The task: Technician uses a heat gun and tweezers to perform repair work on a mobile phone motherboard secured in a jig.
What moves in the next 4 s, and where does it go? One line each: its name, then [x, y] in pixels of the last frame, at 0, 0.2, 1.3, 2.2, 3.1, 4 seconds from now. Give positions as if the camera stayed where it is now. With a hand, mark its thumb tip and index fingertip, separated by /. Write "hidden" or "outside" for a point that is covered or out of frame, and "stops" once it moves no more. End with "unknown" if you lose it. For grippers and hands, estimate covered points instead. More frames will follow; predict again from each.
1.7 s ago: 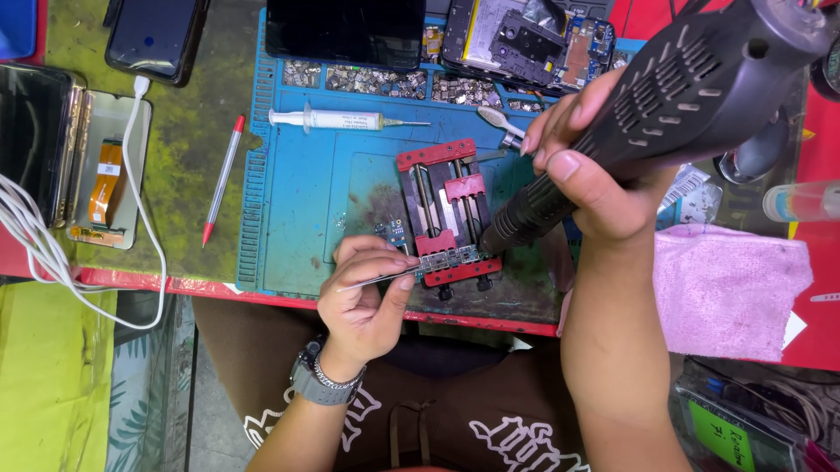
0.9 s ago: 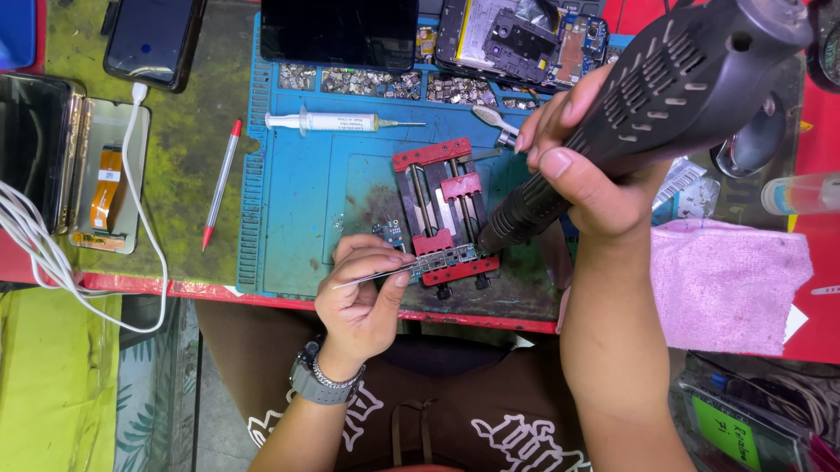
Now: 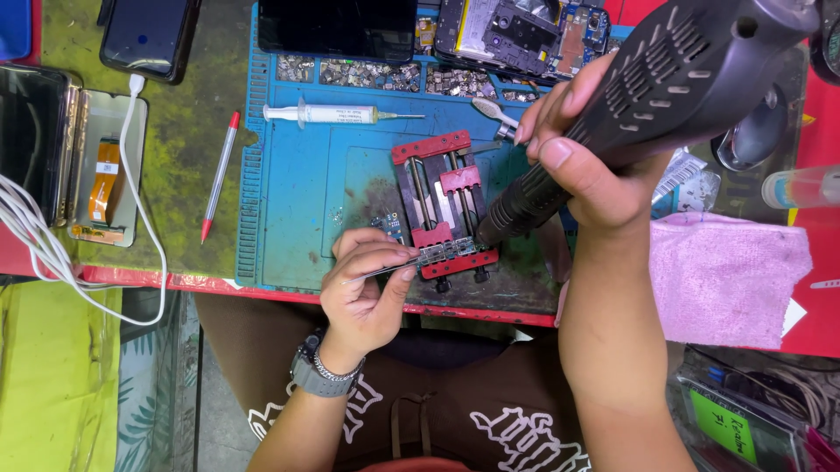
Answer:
metal tweezers: [412, 264] [412, 262] [416, 268] [414, 269] [415, 268] [272, 281]
left hand: [411, 266]/[404, 259] [413, 267]/[404, 258] [420, 270]/[415, 260] [418, 274]/[413, 264] [420, 273]/[418, 262] [280, 282]/[269, 275]
right hand: [548, 143]/[571, 107] [547, 144]/[569, 108] [545, 144]/[572, 106] [552, 145]/[575, 107] [553, 141]/[580, 106] [585, 120]/[605, 81]

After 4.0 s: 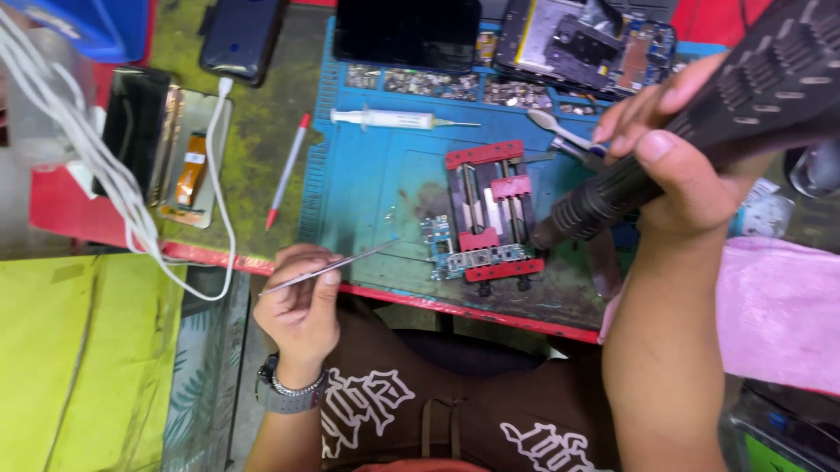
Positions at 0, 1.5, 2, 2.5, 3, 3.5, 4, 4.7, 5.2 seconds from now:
metal tweezers: [328, 269] [469, 280] stops
left hand: [335, 270]/[326, 263] [473, 282]/[470, 274] stops
right hand: [646, 135]/[671, 98] [614, 153]/[640, 121] [611, 158]/[634, 125] stops

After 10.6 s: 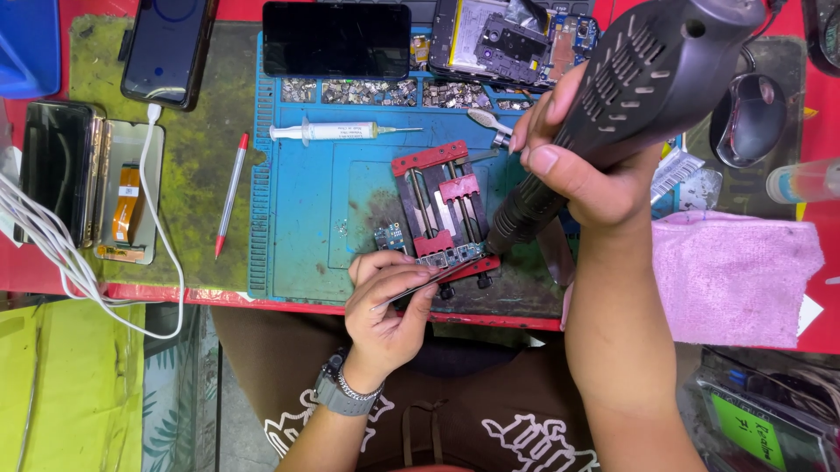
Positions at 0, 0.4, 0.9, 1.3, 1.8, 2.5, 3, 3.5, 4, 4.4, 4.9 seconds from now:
black heat gun: [613, 111] [613, 111] [632, 105] [646, 99] [596, 153] [587, 148] stops
metal tweezers: [428, 282] [428, 282] [428, 283] [373, 293] [272, 288] [266, 292] [262, 293] [262, 300] [273, 297] [271, 289] [264, 293]
left hand: [432, 284]/[425, 278] [431, 284]/[425, 277] [431, 283]/[425, 277] [381, 291]/[374, 285] [279, 291]/[270, 283] [274, 296]/[261, 287] [270, 295]/[258, 288] [267, 304]/[256, 294] [280, 301]/[269, 294] [276, 293]/[265, 288] [270, 295]/[259, 292]
right hand: [535, 150]/[556, 117] [534, 153]/[555, 117] [549, 143]/[570, 109] [580, 119]/[598, 83] [615, 107]/[621, 76] [610, 102]/[609, 71] [608, 104]/[608, 73] [602, 106]/[607, 70] [597, 106]/[604, 71] stops

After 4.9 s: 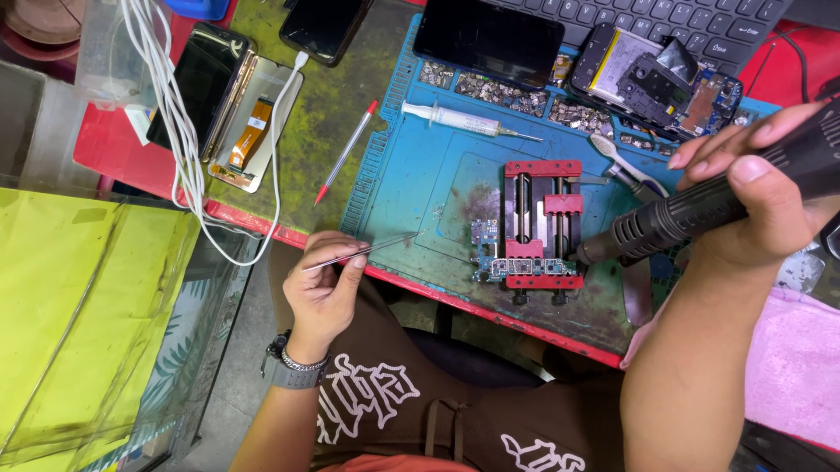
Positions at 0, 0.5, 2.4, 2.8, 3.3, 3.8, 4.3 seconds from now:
black heat gun: [715, 201] [726, 197] [777, 178] [782, 174] [800, 169] [757, 186] [747, 203]
metal tweezers: [360, 252] [362, 251] hidden hidden hidden [405, 308] [467, 284]
left hand: [363, 256]/[357, 250] [365, 256]/[360, 250] [277, 160]/[292, 159] [283, 395]/[327, 378] [405, 311]/[427, 302] [421, 312]/[420, 303] [482, 292]/[476, 282]
right hand: [743, 167]/[762, 137] [741, 164]/[762, 135] [767, 168]/[779, 138] [784, 158]/[796, 131] [734, 171]/[762, 141] [725, 181]/[752, 148] [744, 184]/[770, 148]

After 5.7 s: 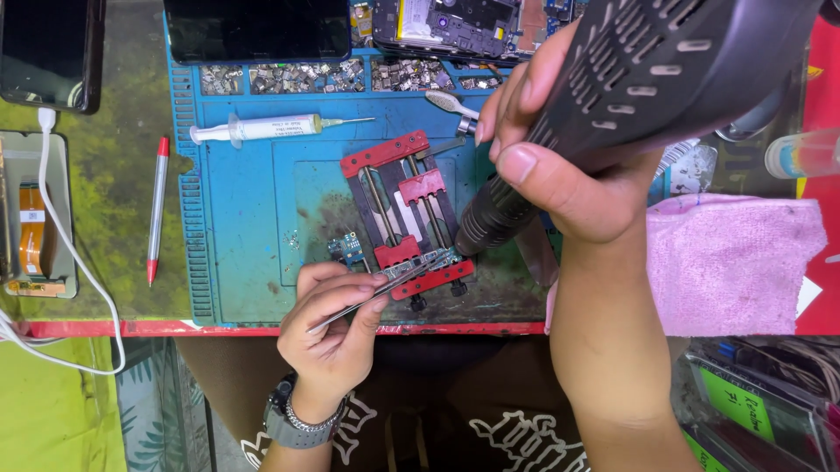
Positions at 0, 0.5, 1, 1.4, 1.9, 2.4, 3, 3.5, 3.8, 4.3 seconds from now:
black heat gun: [617, 98] [611, 98] [603, 100] [600, 101] [604, 100] [606, 97] [600, 100] [603, 97] stops

